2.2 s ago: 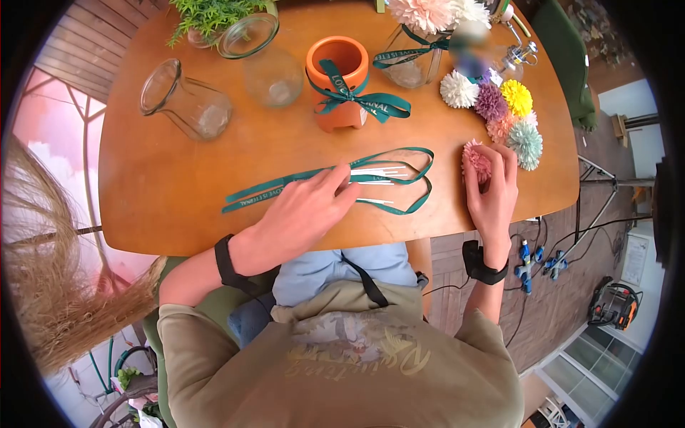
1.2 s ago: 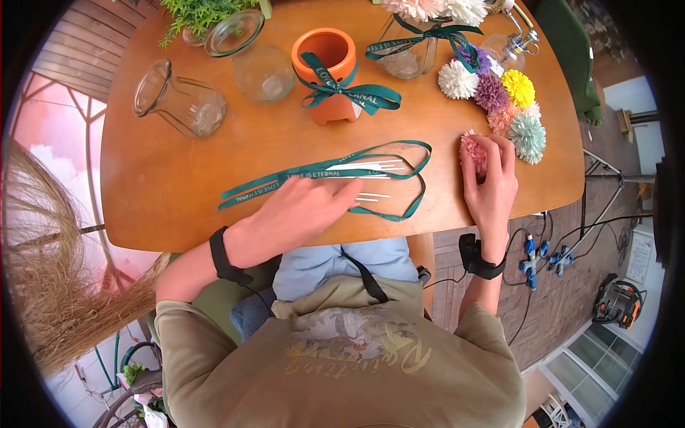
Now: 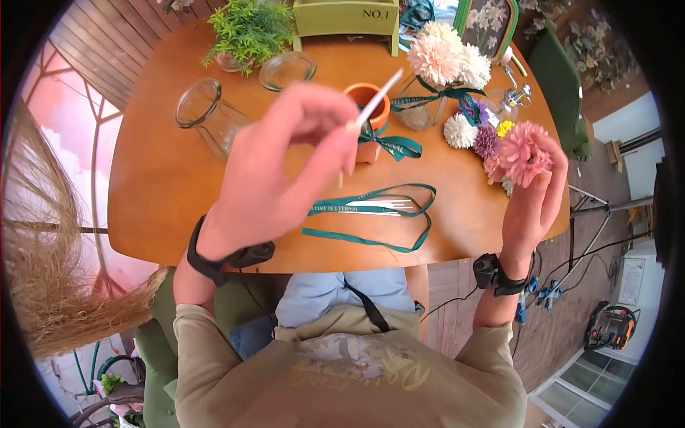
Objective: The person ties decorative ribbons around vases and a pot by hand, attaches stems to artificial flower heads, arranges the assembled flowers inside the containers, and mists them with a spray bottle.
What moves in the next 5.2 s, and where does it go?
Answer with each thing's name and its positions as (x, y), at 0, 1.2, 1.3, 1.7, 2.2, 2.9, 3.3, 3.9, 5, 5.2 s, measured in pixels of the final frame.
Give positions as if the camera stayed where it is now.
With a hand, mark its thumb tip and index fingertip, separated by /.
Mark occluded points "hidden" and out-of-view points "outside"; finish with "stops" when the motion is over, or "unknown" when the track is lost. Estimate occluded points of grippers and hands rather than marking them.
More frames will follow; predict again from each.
pink flower head: (523, 153) outside outside outside outside outside outside outside outside outside
white stem: (377, 101) (337, 30) (341, 8) (356, 29) (357, 35) (360, 37) (363, 35) (364, 31) (337, 16) (389, 15)
white stem: hidden hidden hidden hidden hidden (365, 41) (363, 41) hidden (378, 65) (312, 34)
left hand: (348, 140)/(352, 119) (328, 15)/(337, 13) (308, 9)/(317, 7) (315, 31)/(338, 26) (324, 32)/(356, 8) (328, 33)/(366, 10) (334, 25)/(367, 7) (330, 35)/(358, 15) (343, 52)/(332, 5) (296, 41)/(297, 11)
right hand: (531, 164)/(539, 136) outside outside (445, 15)/outside (430, 2)/outside (457, 21)/outside (444, 2)/outside (434, 23)/outside (462, 12)/outside (489, 18)/outside

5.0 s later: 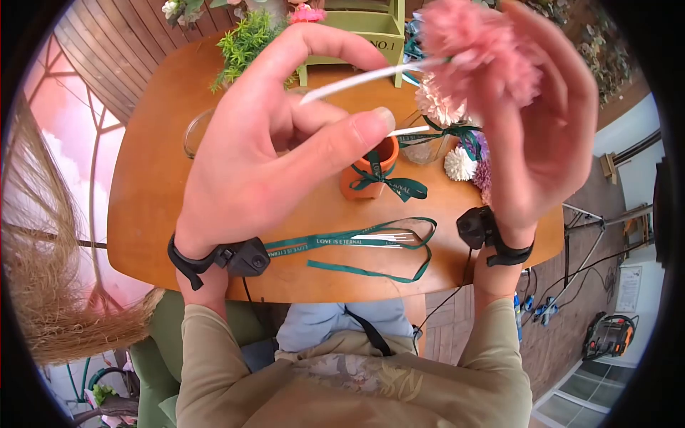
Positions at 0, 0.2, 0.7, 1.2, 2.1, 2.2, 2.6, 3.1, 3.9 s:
pink flower head: (479, 53) (496, 60) (389, 149) (397, 145) stops
mauve flower head: (483, 174) (483, 174) (485, 174) (486, 174) (494, 86) (459, 43) (428, 49) (426, 52) (444, 39)
white stem: (369, 77) (412, 71) hidden hidden hidden hidden hidden hidden hidden
white stem: (405, 132) (342, 91) (325, 74) (334, 70) (364, 103) (361, 93) (381, 105) (381, 97) (388, 100)
left hand: (377, 122)/(361, 60) (328, 98)/(325, 62) (302, 82)/(310, 72) (306, 77)/(312, 77) (328, 114)/(347, 91) (321, 112)/(340, 89) (340, 123)/(363, 85) (347, 112)/(373, 76) (312, 59)/(317, 26)
right hand: (486, 85)/(519, 20) (505, 80)/(527, 33) (417, 171)/(395, 130) (486, 188)/(497, 168) (537, 84)/(480, 33) (494, 48)/outside (447, 60)/(422, 1) (436, 63)/(431, 4) (441, 62)/(464, 4)

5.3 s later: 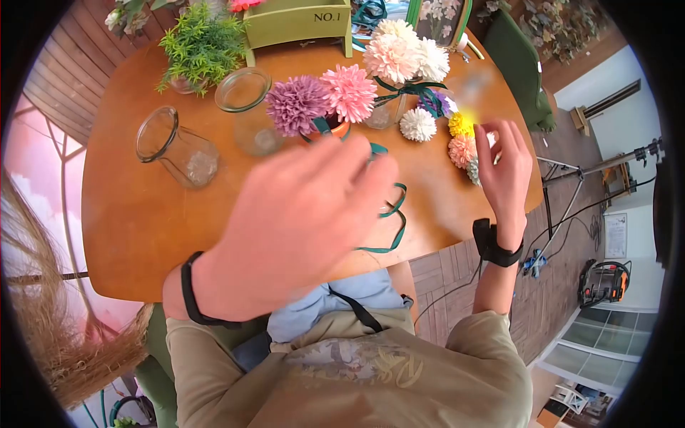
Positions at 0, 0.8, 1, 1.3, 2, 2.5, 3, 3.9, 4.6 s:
mint flower head: (474, 171) (449, 190) (444, 193) (444, 194) (445, 193) (486, 170) (486, 42) (393, 22) (402, 15)
white stem: hidden hidden hidden hidden hidden (396, 191) outside (370, 33) (367, 27)
left hand: (351, 192)/(359, 169) (319, 236)/(328, 223) (322, 232)/(333, 221) (329, 231)/(332, 222) (318, 229)/(330, 218) (353, 213)/(371, 192) outside/(335, 1) (322, 49)/(328, 42) (309, 54)/(363, 5)
right hand: (475, 133)/(480, 125) (445, 188)/(451, 176) (431, 196)/(442, 180) (433, 194)/(441, 181) (436, 196)/(447, 178) (485, 177)/(498, 149) (550, 67)/outside (437, 13)/outside (428, 16)/outside

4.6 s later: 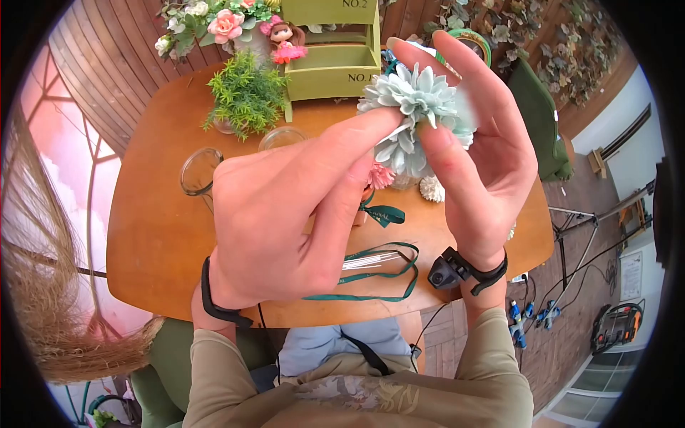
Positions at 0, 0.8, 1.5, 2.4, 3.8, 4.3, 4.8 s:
pink flower head: (380, 174) (380, 174) (380, 174) (380, 174) (380, 174) (358, 129) (355, 114)
mauve flower head: (329, 167) (329, 167) (329, 167) (329, 167) (329, 167) (325, 153) (318, 140)
mint flower head: (417, 118) (410, 122) (401, 113) (383, 167) (369, 195) (371, 160) (359, 150)
white stem: (390, 136) (390, 133) hidden (345, 192) hidden hidden hidden
orange pot with ribbon bow: (361, 210) (361, 210) (361, 210) (361, 210) (334, 215) (337, 195) hidden
round clear glass vase: (284, 140) (284, 140) hidden hidden (296, 183) (292, 199) (326, 236)
left hand: (348, 155)/(388, 117) (343, 150)/(384, 118) (334, 144)/(359, 125) (313, 153)/(321, 120) (284, 167)/(304, 131) (274, 184)/(295, 141) (306, 226)/(328, 191)
right hand: (433, 128)/(444, 33) (424, 117)/(424, 51) (407, 123)/(420, 59) (396, 196)/(374, 169) (371, 229)/(377, 191) (337, 197)/(341, 181) (377, 218)/(382, 199)

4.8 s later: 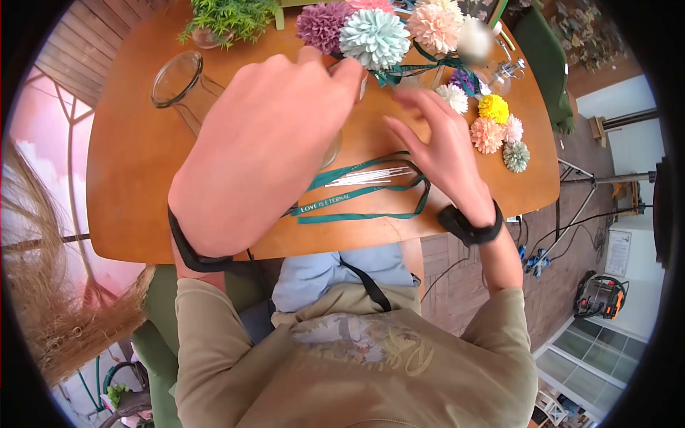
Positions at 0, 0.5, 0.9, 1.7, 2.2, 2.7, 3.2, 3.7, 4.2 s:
round clear glass vase: (332, 139) hidden hidden (340, 123) stops
teal printed ribbon: (359, 167) (386, 159) (547, 69) (393, 6) (336, 100) (349, 164) (363, 159) (359, 159) (335, 185)
left hand: (309, 123)/(341, 74) (352, 148)/(377, 87) (411, 121)/(436, 38) (106, 8)/outside (270, 157)/(280, 159) (388, 221)/(385, 212) (382, 209)/(375, 201) (346, 187)/(346, 182) (327, 171)/(347, 182)
right hand: (392, 122)/(399, 100) (426, 173)/(426, 167) (558, 98)/(557, 76) (453, 65)/(451, 59) (400, 130)/(400, 140) (381, 160)/(379, 155) (360, 172)/(364, 166) (365, 174)/(360, 166) (365, 213)/(348, 205)

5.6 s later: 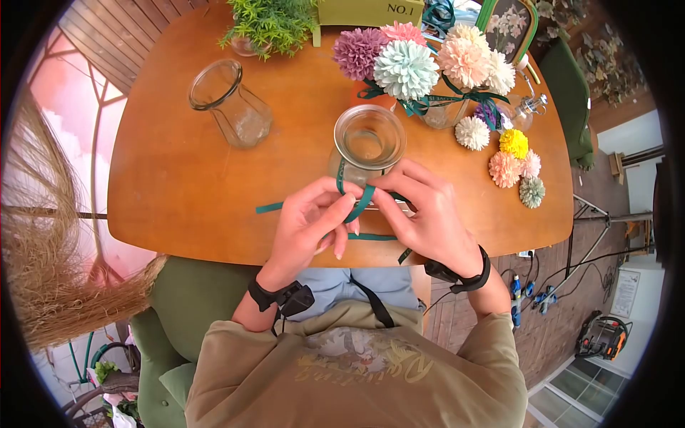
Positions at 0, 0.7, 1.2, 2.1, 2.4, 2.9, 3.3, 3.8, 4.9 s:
teal printed ribbon: (362, 198) (360, 197) (365, 169) (368, 170) (367, 170) (362, 181) (365, 188) (369, 195) (374, 198)
left hand: (345, 198)/(358, 195) (356, 217)/(358, 194) (290, 172)/(278, 183) (342, 175)/(338, 162) (347, 171)/(340, 167) (350, 195)/(356, 202) (359, 200)/(362, 199) (363, 204)/(362, 203) (356, 187)/(356, 188)
right hand: (375, 194)/(376, 187) (384, 209)/(380, 192) (422, 165)/(426, 158) (404, 169)/(408, 165) (407, 166)/(410, 163) (410, 181)/(412, 177) (396, 190)/(399, 189) (388, 190)/(384, 197) (393, 228)/(379, 212)

